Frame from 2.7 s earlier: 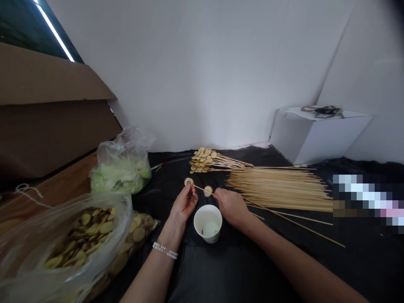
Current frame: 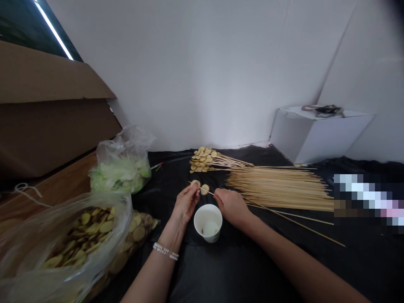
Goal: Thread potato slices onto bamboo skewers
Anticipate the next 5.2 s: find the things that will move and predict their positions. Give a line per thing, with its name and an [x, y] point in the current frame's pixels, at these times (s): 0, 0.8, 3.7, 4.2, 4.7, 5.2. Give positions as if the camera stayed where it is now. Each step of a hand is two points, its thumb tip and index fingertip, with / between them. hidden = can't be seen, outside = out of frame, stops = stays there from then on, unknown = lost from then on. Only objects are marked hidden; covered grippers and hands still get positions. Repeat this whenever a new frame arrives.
handful of potato slices: hidden hidden [102, 217] [103, 211] [104, 202] [205, 202]
left hand: [197, 185]/[198, 185] [201, 186]/[201, 184] [116, 217]/[120, 215] unknown

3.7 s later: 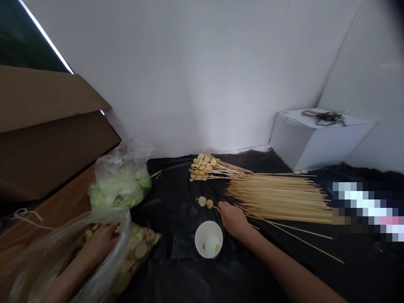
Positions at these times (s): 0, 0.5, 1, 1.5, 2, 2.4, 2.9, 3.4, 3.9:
handful of potato slices: [104, 233] [105, 231] [106, 228] [205, 222] [212, 237] stops

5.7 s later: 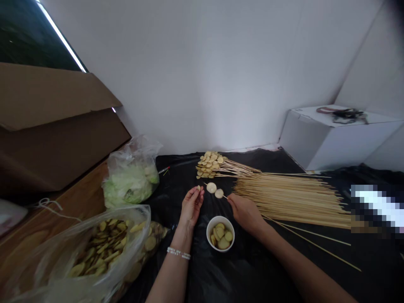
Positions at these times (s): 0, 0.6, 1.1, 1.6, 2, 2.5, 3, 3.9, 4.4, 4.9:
bamboo skewer with potato slices: [228, 199] [224, 204] stops
round potato slice: [211, 188] [208, 195] stops
right hand: [230, 200]/[229, 205] [225, 205]/[226, 210] stops

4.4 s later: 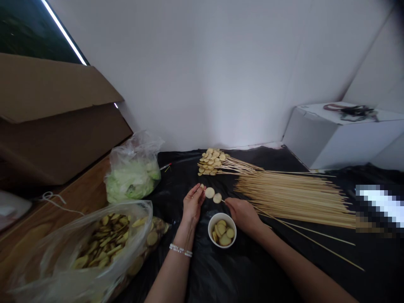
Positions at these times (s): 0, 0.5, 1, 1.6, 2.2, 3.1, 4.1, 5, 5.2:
bamboo skewer with potato slices: [226, 203] [225, 203] [225, 202] [225, 201] [223, 194] [265, 157] [241, 155] [234, 161] hidden
round potato slice: [210, 193] [209, 193] [208, 192] [209, 192] [192, 185] [259, 129] [222, 138] hidden hidden
small potato slice: [202, 186] [202, 187] [201, 187] [202, 186] [184, 184] [256, 122] [216, 133] hidden hidden
left hand: [202, 188]/[201, 185] [203, 189]/[203, 187] [203, 188]/[205, 188] [203, 187]/[205, 186] [198, 186]/[196, 185] [212, 192]/[212, 190] stops
right hand: [227, 203]/[227, 209] [226, 204]/[226, 209] [227, 204]/[225, 207] [227, 203]/[226, 207] [232, 198]/[229, 198] [266, 169]/[267, 169] [250, 162]/[247, 162] [278, 175]/[274, 176] [286, 200]/[284, 203]

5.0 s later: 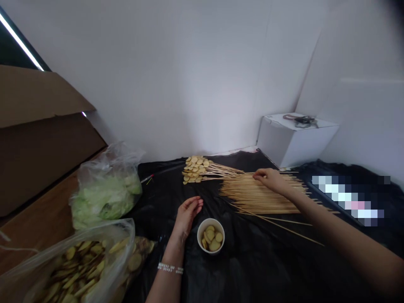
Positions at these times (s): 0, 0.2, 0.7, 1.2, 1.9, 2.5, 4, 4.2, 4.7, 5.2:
bare bamboo skewer: [287, 229] [287, 229] [280, 224] [274, 220] [228, 222] [215, 225] [215, 220] [218, 220] [216, 219] [216, 216]
right hand: [256, 176]/[253, 178] [264, 197]/[264, 201] [264, 213]/[265, 218] [261, 214]/[262, 217] [219, 226]/[222, 231] [213, 231]/[212, 234] [212, 231]/[211, 230] [211, 236]/[211, 234] [216, 224]/[214, 229] [212, 227]/[212, 225]

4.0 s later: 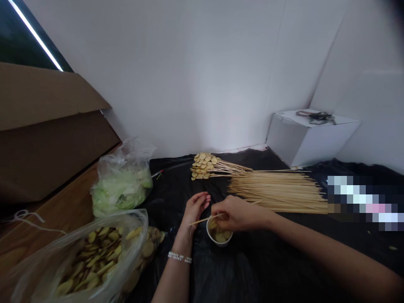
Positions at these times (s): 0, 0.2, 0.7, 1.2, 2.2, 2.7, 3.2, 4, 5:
bare bamboo skewer: [226, 213] [229, 212] [227, 212] [227, 209] [222, 218] [224, 218] [229, 199] [232, 196] [239, 205]
yellow potato slice: hidden hidden hidden hidden hidden hidden [220, 212] [201, 193] [203, 193]
left hand: [207, 196]/[207, 193] [207, 195]/[207, 194] [207, 195]/[207, 194] [207, 195]/[207, 194] [207, 196]/[207, 193] [208, 195]/[207, 193] [204, 192]/[215, 197] [202, 193]/[201, 190] [204, 194]/[202, 190]
right hand: [221, 224]/[220, 224] [221, 229]/[220, 227] [225, 218]/[223, 223] [221, 220]/[221, 219] [221, 223]/[220, 222] [226, 226]/[223, 223] [223, 211]/[222, 210] [228, 196]/[224, 196] [232, 204]/[224, 200]

